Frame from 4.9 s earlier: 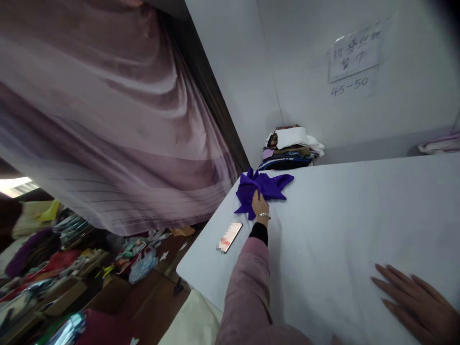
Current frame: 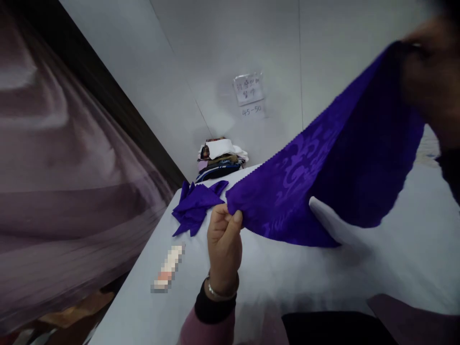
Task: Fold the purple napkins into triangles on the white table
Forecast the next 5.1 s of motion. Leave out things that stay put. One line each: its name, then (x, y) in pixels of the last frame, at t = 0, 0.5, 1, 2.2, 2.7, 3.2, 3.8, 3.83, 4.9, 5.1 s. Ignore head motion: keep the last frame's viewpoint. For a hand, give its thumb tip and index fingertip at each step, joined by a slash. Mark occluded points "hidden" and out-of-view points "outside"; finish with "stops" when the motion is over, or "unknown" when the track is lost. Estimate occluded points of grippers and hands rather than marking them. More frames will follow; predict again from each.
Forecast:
purple napkin: (334, 172) (278, 212) (271, 232) (287, 245) (302, 257) (292, 237) (291, 220) (291, 219) (286, 217) (288, 216)

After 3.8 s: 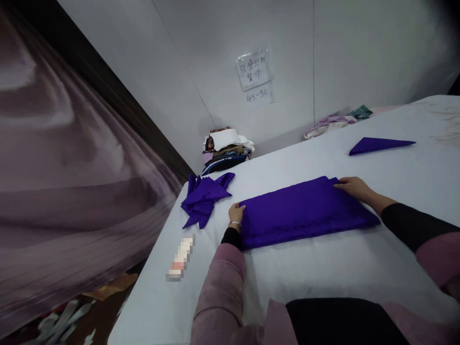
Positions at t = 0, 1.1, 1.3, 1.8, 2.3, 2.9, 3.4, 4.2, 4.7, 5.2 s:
left hand: (244, 206)/(242, 203) (239, 204)/(238, 202) (240, 204)/(239, 202) (240, 205)/(240, 202) (259, 213)/(255, 205) (279, 231)/(272, 217) (278, 229)/(270, 216) (331, 226)/(314, 209) (253, 236)/(241, 228) (259, 212)/(251, 204)
right hand: (333, 185)/(334, 188) (325, 179)/(328, 177) (327, 179)/(329, 179) (327, 178)/(330, 180) (307, 202)/(302, 197) (283, 252)/(279, 228) (355, 235)/(349, 211) (383, 247)/(354, 227) unknown

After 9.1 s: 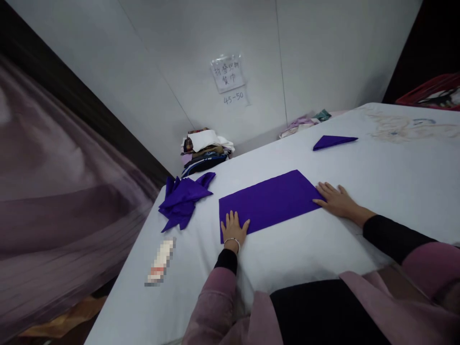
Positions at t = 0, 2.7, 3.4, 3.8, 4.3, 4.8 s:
left hand: (248, 220)/(236, 213) (235, 214)/(226, 208) (246, 199)/(239, 194) (248, 197)/(240, 193) (252, 194)/(243, 189) (234, 204)/(225, 199)
right hand: (314, 200)/(314, 186) (296, 193)/(296, 187) (266, 190)/(266, 181) (293, 178)/(295, 170) stops

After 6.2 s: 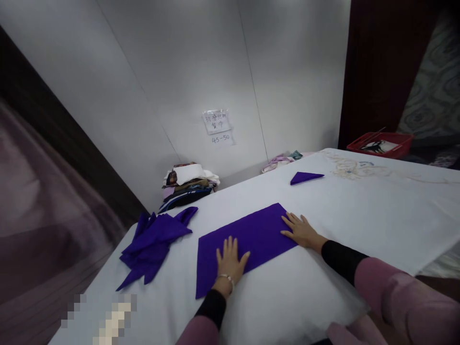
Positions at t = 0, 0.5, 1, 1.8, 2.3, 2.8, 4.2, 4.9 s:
left hand: (245, 250)/(238, 238) (233, 258)/(222, 248) (213, 272)/(201, 263) (213, 271)/(200, 262) (264, 251)/(251, 237) (206, 263)/(197, 256) (230, 236)/(221, 230) (228, 236)/(221, 230)
right hand: (281, 232)/(281, 217) (284, 232)/(283, 218) (264, 241)/(265, 224) (292, 230)/(291, 216) unknown

